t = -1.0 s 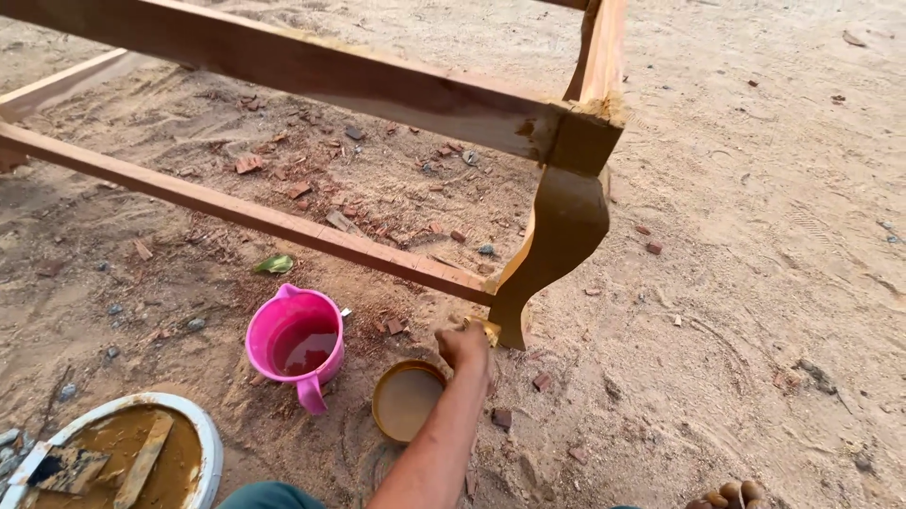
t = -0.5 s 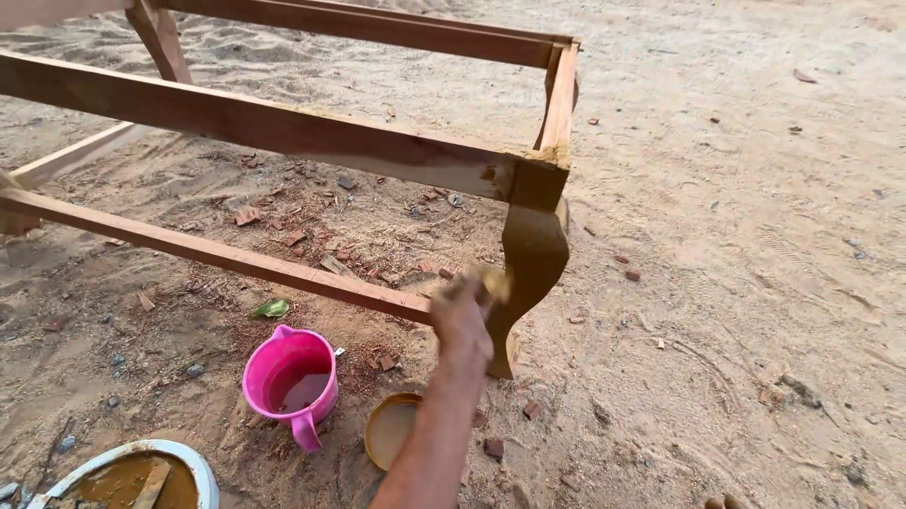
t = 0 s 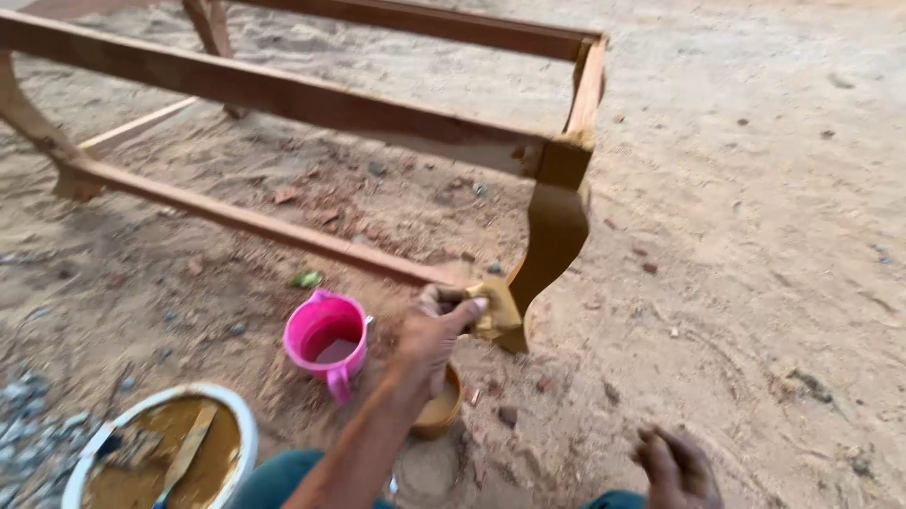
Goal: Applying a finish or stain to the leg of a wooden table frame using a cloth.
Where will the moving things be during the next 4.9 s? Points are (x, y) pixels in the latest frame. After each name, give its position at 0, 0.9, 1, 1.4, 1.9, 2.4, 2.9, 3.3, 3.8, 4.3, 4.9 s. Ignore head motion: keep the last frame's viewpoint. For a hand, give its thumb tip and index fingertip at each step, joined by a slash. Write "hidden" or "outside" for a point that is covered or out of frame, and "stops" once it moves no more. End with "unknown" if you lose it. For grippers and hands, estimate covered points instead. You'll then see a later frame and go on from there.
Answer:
ochre-stained cloth: (493, 308) (524, 341) (526, 340) (511, 361) (489, 336) (453, 356) (421, 376) (440, 356) (442, 350) (445, 350) (456, 363)
left hand: (481, 298)/(472, 292) (494, 363)/(489, 332) (493, 356)/(486, 326) (335, 218)/(309, 202) (284, 228)/(259, 222) (259, 229)/(234, 227) (254, 228)/(229, 226) (254, 230)/(230, 227) (255, 230)/(231, 227) (256, 231)/(234, 228) (261, 228)/(240, 224)
right hand: (641, 438)/(644, 428) (532, 368)/(552, 360) (536, 365)/(564, 361) (536, 373)/(530, 362) (491, 350)/(497, 346) (458, 364)/(465, 363) (428, 380)/(427, 372) (442, 362)/(451, 349) (446, 358)/(452, 345) (448, 360)/(453, 349) (458, 369)/(466, 358)

